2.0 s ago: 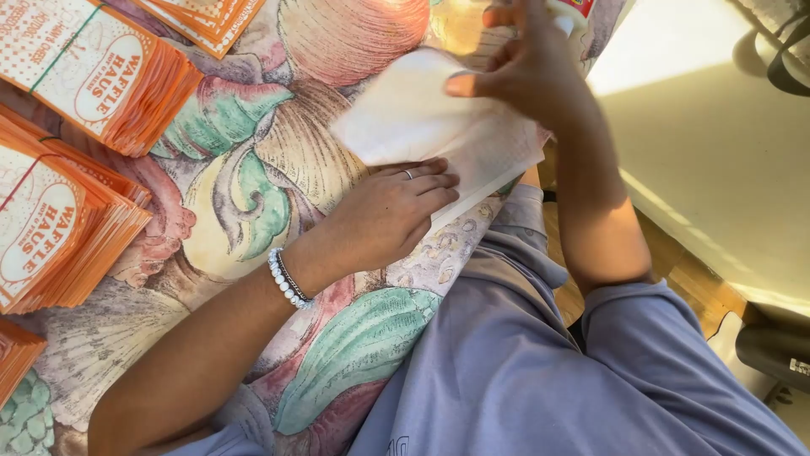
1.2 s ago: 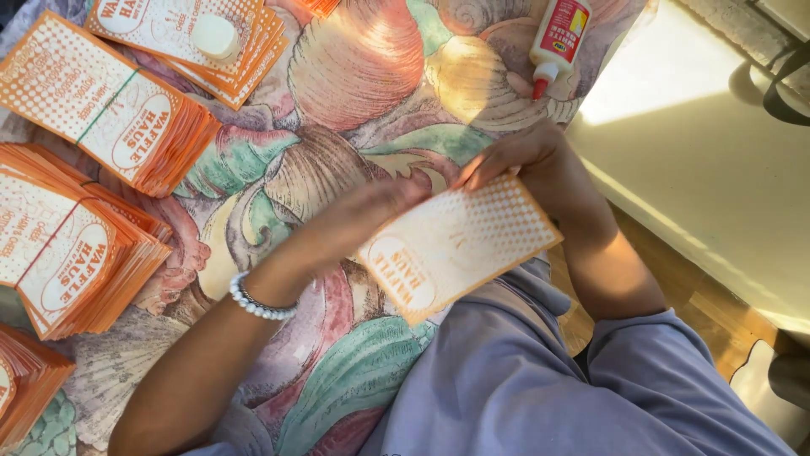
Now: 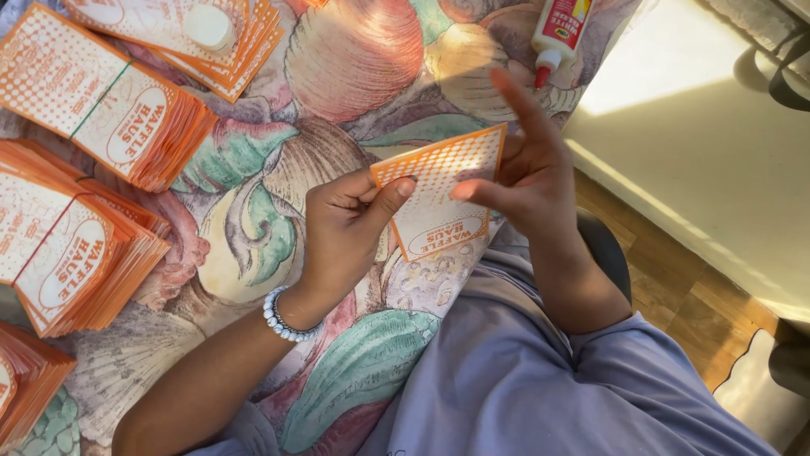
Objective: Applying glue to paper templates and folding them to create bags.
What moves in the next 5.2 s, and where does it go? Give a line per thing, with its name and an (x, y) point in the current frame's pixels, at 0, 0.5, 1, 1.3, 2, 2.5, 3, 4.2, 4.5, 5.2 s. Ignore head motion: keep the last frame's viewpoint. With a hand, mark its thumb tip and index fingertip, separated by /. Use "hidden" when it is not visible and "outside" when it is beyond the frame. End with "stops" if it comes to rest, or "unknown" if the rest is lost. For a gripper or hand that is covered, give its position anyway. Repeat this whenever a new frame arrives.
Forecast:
orange and white Waffle Haus paper bag: (440, 190) (445, 208) (442, 212) (438, 213) (413, 187) (420, 212) (434, 177) (441, 178) (440, 177) (430, 186)
left hand: (408, 181)/(409, 197) (411, 194)/(412, 171) (397, 189)/(401, 173) (395, 185)/(393, 170) (365, 174)/(356, 154) (384, 178)/(373, 122) (371, 158)/(370, 152) (368, 157)/(369, 150) (370, 156)/(372, 152) (438, 228)/(423, 174)
right hand: (455, 190)/(499, 76) (480, 167)/(558, 70) (479, 177)/(552, 78) (476, 178)/(526, 86) (452, 123)/(469, 127) (456, 210)/(431, 120) (494, 154)/(533, 75) (509, 136)/(523, 105) (511, 134)/(522, 124) (446, 163)/(425, 160)

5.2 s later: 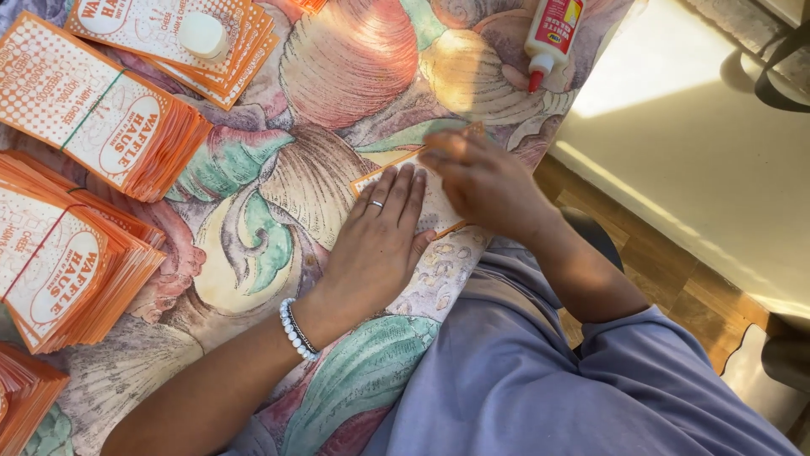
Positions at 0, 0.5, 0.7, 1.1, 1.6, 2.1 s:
left hand: (436, 232)/(421, 178) (417, 224)/(392, 181) (407, 231)/(383, 189) (407, 231)/(391, 188) (399, 229)/(390, 189) (406, 230)/(396, 189)
right hand: (443, 167)/(422, 164) (463, 159)/(444, 144) (480, 152)/(465, 138) (423, 185)/(399, 171) (487, 152)/(467, 138) (470, 167)/(453, 159)

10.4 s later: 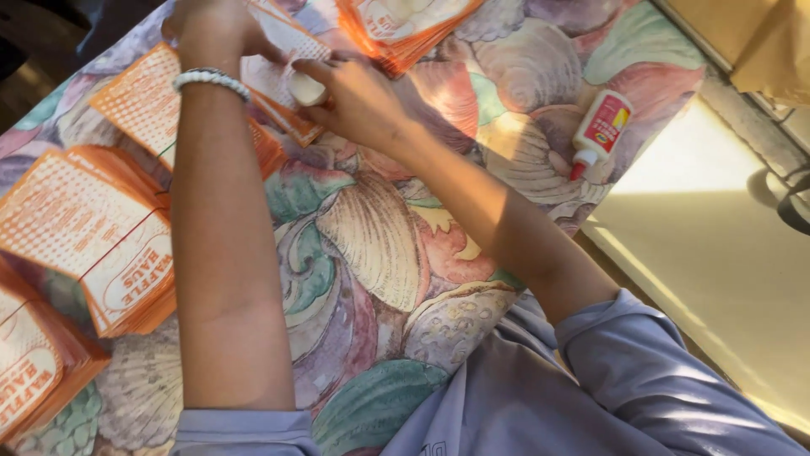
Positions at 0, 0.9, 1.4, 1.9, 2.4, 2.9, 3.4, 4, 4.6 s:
small white jar: (306, 87) (321, 49) (333, 35) (316, 55) (300, 75) stops
loose stack of orange paper templates: hidden (285, 85) (289, 87) (336, 128) (415, 197) (403, 198) (409, 195) (573, 151) (498, 148)
right hand: (303, 104)/(295, 61) (306, 63)/(324, 25) (314, 50)/(331, 13) (300, 100)/(286, 86) (503, 40)/(501, 14) outside outside (476, 121)/(475, 111) (454, 139)/(463, 97)

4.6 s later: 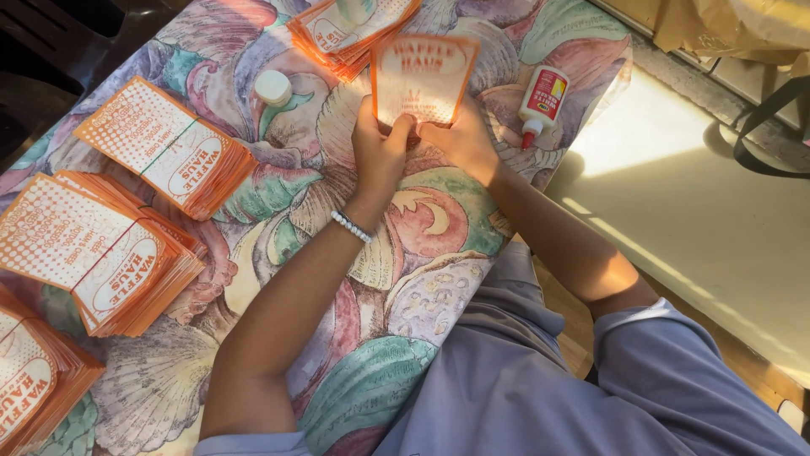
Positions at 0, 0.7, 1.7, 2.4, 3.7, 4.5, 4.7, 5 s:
loose stack of orange paper templates: (420, 89) (391, 82) (389, 114) (384, 91) stops
orange and white Waffle Haus paper template: hidden hidden (399, 104) (400, 101) (391, 141) (397, 161) stops
left hand: (410, 122)/(406, 111) (400, 119)/(389, 101) (425, 173)/(416, 167) (398, 138)/(404, 113) (363, 196)/(370, 198) (408, 197)/(424, 163) (404, 195)/(421, 164) (381, 228)/(417, 178)
right hand: (416, 129)/(417, 89) (429, 122)/(428, 91) (445, 120)/(444, 119) (415, 158)/(417, 154) (439, 193)/(433, 180) (490, 160)/(500, 147) (561, 101)/(593, 92) (524, 111)/(545, 96)

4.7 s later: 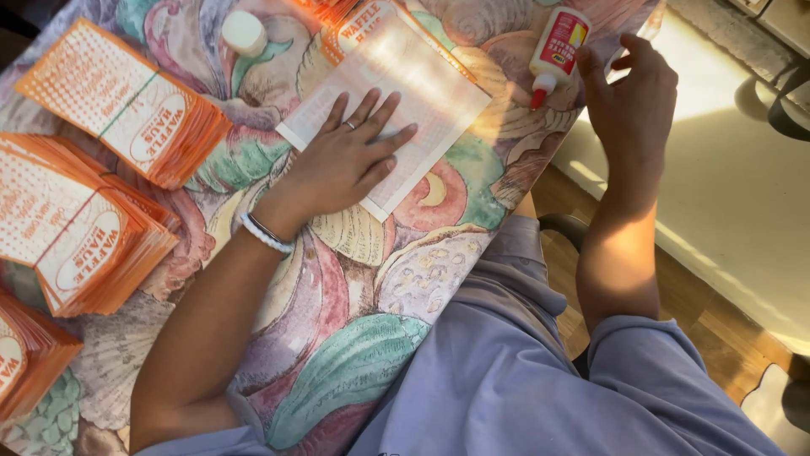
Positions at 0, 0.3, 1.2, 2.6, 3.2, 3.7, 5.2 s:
white glue bottle with red label: (558, 48) (558, 42) (435, 189) (460, 168) (442, 193) (452, 187) (480, 141)
orange and white Waffle Haus paper template: (383, 120) (384, 120) (388, 129) (390, 139) stops
left hand: (396, 162)/(416, 126) (372, 198)/(412, 142) (375, 216)/(412, 154) stops
right hand: (581, 51)/(620, 40) (536, 62)/(563, 44) (404, 200)/(422, 180) (443, 173)/(503, 163) (431, 193)/(496, 168) (437, 186)/(502, 168) (468, 129)/(485, 119)

